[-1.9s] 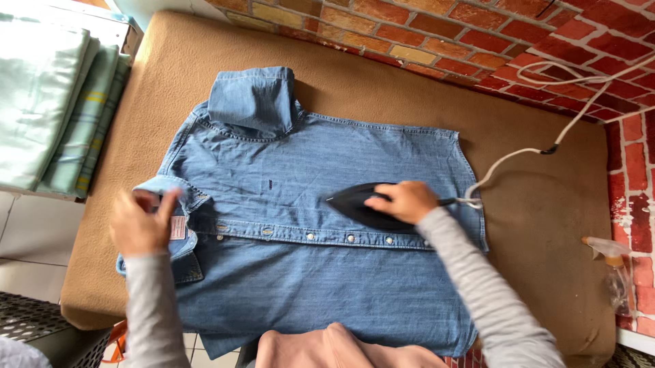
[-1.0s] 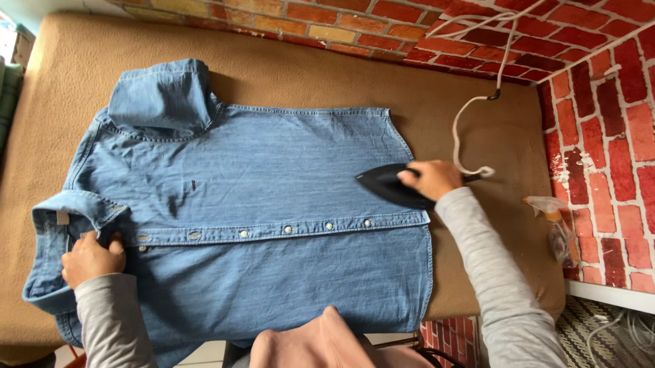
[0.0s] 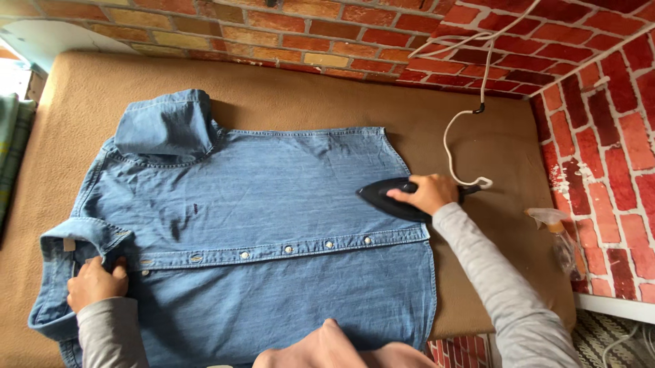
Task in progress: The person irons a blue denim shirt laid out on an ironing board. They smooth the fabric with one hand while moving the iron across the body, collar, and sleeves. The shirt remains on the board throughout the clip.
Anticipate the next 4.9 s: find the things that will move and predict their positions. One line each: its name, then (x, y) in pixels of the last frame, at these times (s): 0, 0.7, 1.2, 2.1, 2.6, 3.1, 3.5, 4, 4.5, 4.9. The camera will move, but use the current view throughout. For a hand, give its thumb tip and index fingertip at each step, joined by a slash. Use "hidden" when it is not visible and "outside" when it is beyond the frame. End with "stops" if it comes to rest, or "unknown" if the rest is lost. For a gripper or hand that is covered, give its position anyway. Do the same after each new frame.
black clothes iron: (407, 198) (397, 175) (386, 175) (328, 218) (313, 212) (186, 219) (245, 214) (145, 226) (170, 219) (136, 197)
left hand: (124, 261)/(102, 263) (125, 261)/(103, 260) (123, 261)/(101, 260) (119, 258)/(102, 260) (114, 262)/(92, 262) (114, 268)/(101, 270) (102, 272)/(80, 268) (101, 259)/(80, 259) (64, 220)/(60, 232) (77, 167)/(56, 173)
right hand: (389, 194)/(408, 184) (383, 154)/(406, 157) (371, 156)/(392, 158) (307, 232)/(325, 210) (293, 225)/(315, 207) (150, 237)/(178, 212) (218, 225)/(245, 205) (106, 236)/(144, 215) (135, 223)/(172, 206) (97, 196)/(140, 186)

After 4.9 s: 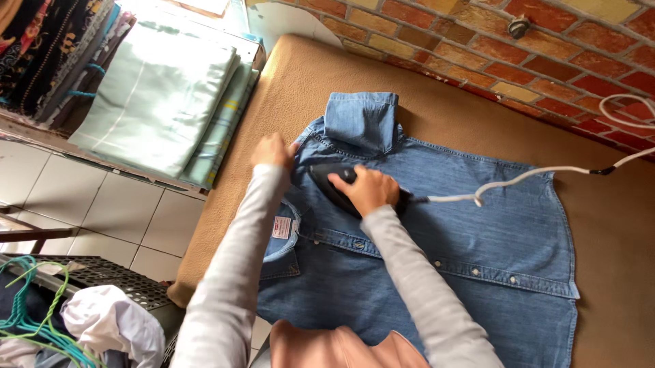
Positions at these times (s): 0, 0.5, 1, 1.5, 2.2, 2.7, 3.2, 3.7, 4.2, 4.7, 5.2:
black clothes iron: (355, 189) (364, 191) (362, 208) (324, 167) (394, 191) (465, 193) (361, 176) (383, 189) (351, 181) (408, 201) (434, 213)
left hand: (299, 145)/(279, 145) (308, 131)/(288, 130) (274, 168)/(263, 169) (254, 194)/(255, 184) stops
right hand: (330, 180)/(357, 180) (339, 179)/(366, 178) (340, 197)/(367, 193) (302, 154)/(335, 153) (371, 175)/(398, 175) (444, 179)/(468, 178) (334, 167)/(360, 161) (365, 176)/(387, 177) (336, 171)/(357, 165) (392, 187)/(414, 185) (431, 181)/(450, 186)

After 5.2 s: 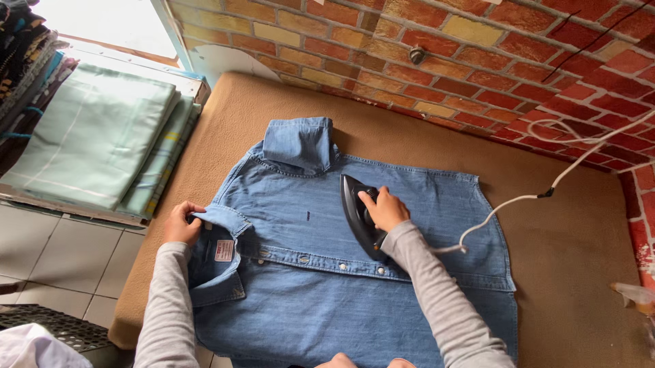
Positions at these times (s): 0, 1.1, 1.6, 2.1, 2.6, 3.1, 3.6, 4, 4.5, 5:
black clothes iron: (368, 219) (309, 196) (265, 187) (227, 175) (231, 175) (254, 195) (243, 196) (218, 188) (269, 199) (260, 205)
left hand: (197, 218)/(200, 211) (194, 218)/(198, 211) (217, 201)/(184, 203) (211, 208)/(165, 203) (216, 204)/(189, 195) (206, 208)/(202, 210) stops
right hand: (361, 189)/(381, 193) (290, 192)/(314, 186) (262, 177)/(279, 169) (220, 165)/(238, 155) (224, 163)/(240, 152) (247, 196)/(262, 182) (232, 196)/(246, 180) (209, 182)/(227, 169) (259, 194)/(278, 182) (248, 204)/(266, 192)

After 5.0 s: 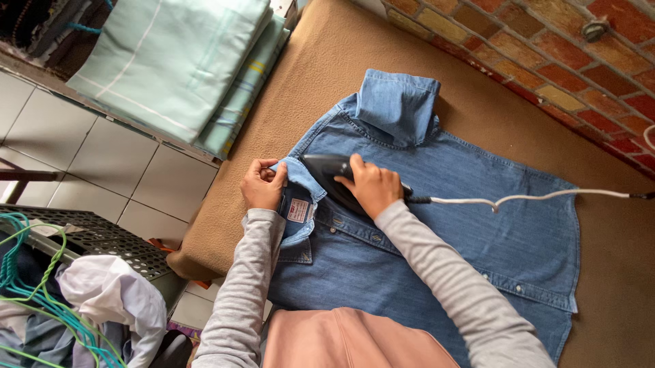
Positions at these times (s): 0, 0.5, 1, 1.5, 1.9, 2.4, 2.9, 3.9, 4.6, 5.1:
black clothes iron: (348, 182) (348, 180) (365, 161) (354, 154) (356, 155) (348, 155) (317, 162) (365, 199) (358, 176) (346, 187)
left hand: (284, 165)/(277, 164) (283, 162)/(277, 162) (332, 171)/(312, 162) (292, 185)/(289, 171) (280, 183)/(282, 172) (277, 178)/(279, 174) (274, 177)/(276, 175) (277, 177)/(283, 173) stops
right hand: (335, 177)/(357, 168) (334, 178)/(355, 166) (357, 147)/(382, 146) (347, 140)/(371, 139) (347, 141)/(373, 139) (337, 137)/(363, 134) (299, 154)/(324, 143) (349, 198)/(371, 187) (343, 159)/(370, 153) (332, 178)/(357, 171)

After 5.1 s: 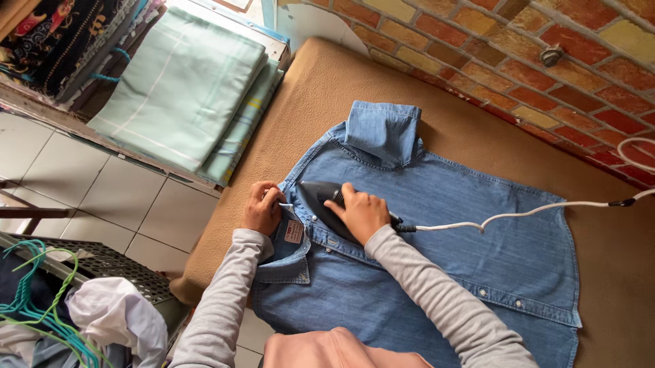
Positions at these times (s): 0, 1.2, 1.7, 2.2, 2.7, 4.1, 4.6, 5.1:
black clothes iron: (341, 210) (421, 198) (394, 193) (356, 182) (363, 215) (389, 239) (380, 235) (398, 265)
left hand: (277, 203)/(281, 199) (280, 204)/(283, 201) (279, 205)/(282, 200) (280, 205)/(282, 202) (327, 226)/(297, 205) (315, 243)/(299, 234) (314, 246)/(310, 240) (323, 246)/(313, 242)
right hand: (327, 201)/(351, 195) (412, 189)/(436, 183) (383, 182)/(407, 175) (347, 175)/(372, 167) (347, 212)/(368, 199) (373, 242)/(391, 225) (363, 233)/(382, 218) (387, 269)/(405, 251)

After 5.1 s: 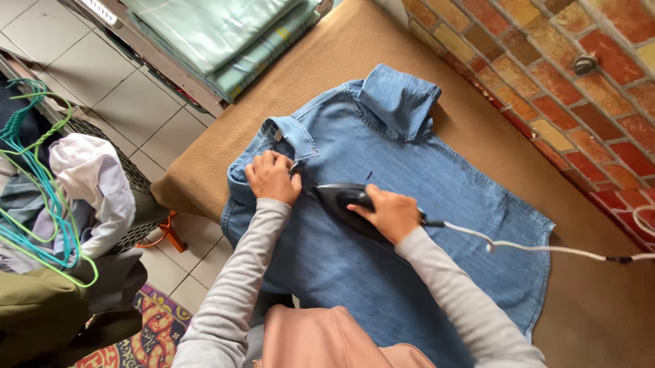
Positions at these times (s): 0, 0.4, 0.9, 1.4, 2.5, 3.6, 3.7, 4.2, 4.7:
black clothes iron: (361, 209) (346, 199) (346, 201) (352, 200) (379, 204) (375, 204) (399, 213) (443, 242) (431, 229)
left hand: (298, 173)/(291, 165) (283, 190)/(279, 181) (283, 181)/(279, 173) (289, 176)/(280, 173) (287, 173)/(279, 170) stops
right hand: (349, 207)/(373, 199) (330, 196)/(351, 185) (330, 197)/(352, 188) (334, 198)/(357, 188) (362, 212)/(383, 198) (358, 203)/(380, 191) (383, 213)/(404, 200) (429, 248)/(442, 248) (422, 239)/(435, 237)

